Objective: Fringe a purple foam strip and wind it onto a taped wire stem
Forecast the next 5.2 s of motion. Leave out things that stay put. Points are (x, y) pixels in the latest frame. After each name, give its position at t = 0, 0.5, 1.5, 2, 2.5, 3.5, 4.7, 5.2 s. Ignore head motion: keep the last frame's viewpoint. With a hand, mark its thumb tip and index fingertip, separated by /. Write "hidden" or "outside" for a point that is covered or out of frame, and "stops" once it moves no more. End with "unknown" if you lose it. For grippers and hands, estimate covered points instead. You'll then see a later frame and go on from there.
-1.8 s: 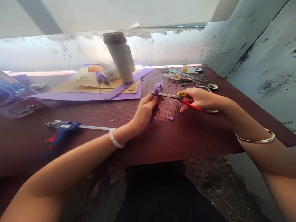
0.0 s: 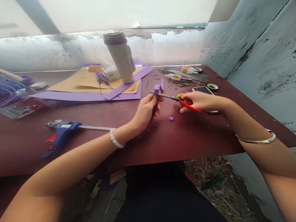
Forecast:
narrow folded purple foam strip: (156, 94) (156, 94) (158, 93) (157, 93) (158, 93) (152, 91) (162, 95) (164, 95)
left hand: (157, 95)/(162, 101) (156, 96)/(160, 101) (159, 95)/(163, 102) (157, 95)/(160, 101) (158, 95)/(162, 102) (153, 94)/(156, 98) (161, 101)/(165, 106) (163, 103)/(166, 107)
right hand: (176, 113)/(184, 107) (176, 112)/(180, 105) (179, 110)/(190, 109) (177, 113)/(181, 107) (179, 106)/(189, 105) (178, 105)/(182, 101) unknown

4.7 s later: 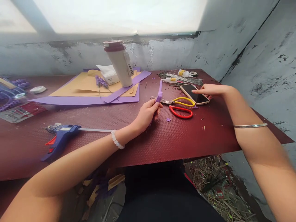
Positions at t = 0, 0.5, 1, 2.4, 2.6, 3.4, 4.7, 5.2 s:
narrow folded purple foam strip: (159, 97) (161, 98) (161, 98) (159, 96) (157, 95) hidden (140, 87) (144, 93)
red and yellow handled scissors: (173, 104) (173, 104) (173, 104) (173, 104) (173, 104) hidden (164, 101) (178, 102)

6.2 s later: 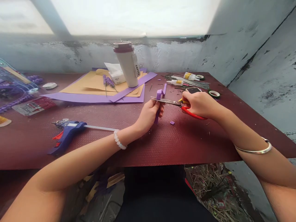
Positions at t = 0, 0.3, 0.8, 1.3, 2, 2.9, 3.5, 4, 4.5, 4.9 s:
right hand: (183, 106)/(184, 104) (183, 108)/(185, 107) (182, 111)/(191, 109) (183, 111)/(190, 110) (176, 115)/(186, 106) (178, 111)/(189, 106) (186, 111)/(193, 109) (178, 113)/(191, 109) (175, 115)/(184, 105) (175, 114)/(183, 104)

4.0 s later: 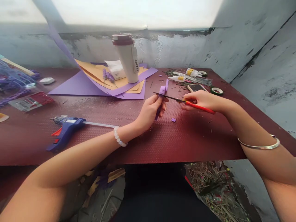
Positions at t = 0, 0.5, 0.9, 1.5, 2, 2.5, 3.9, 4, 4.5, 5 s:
right hand: (180, 110)/(193, 107) (177, 112)/(186, 102) (176, 111)/(185, 101) (184, 105)/(192, 104) (186, 107)/(196, 103) (177, 112)/(187, 104) (179, 111)/(190, 105) (179, 111)/(188, 105) (181, 106)/(191, 102) (187, 107)/(196, 105)

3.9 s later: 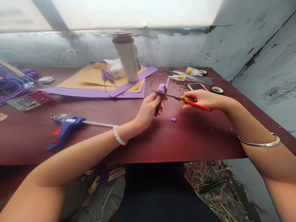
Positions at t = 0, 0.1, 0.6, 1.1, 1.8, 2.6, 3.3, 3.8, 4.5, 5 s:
right hand: (179, 110)/(190, 104) (179, 111)/(189, 104) (181, 105)/(191, 101) (187, 107)/(196, 104) (178, 111)/(185, 102) (186, 106)/(194, 105) (179, 111)/(186, 106) (183, 105)/(193, 102) (180, 110)/(189, 106) (176, 110)/(179, 100)

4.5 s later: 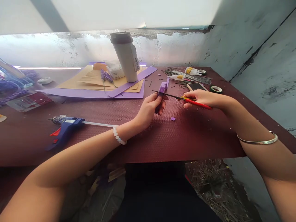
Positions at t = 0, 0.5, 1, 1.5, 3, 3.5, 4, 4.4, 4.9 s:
right hand: (179, 110)/(189, 106) (176, 110)/(178, 99) (176, 106)/(186, 101) (184, 105)/(194, 103) (184, 102)/(195, 102) (187, 105)/(197, 104) (180, 112)/(187, 109) (179, 108)/(188, 102) (186, 106)/(196, 103)

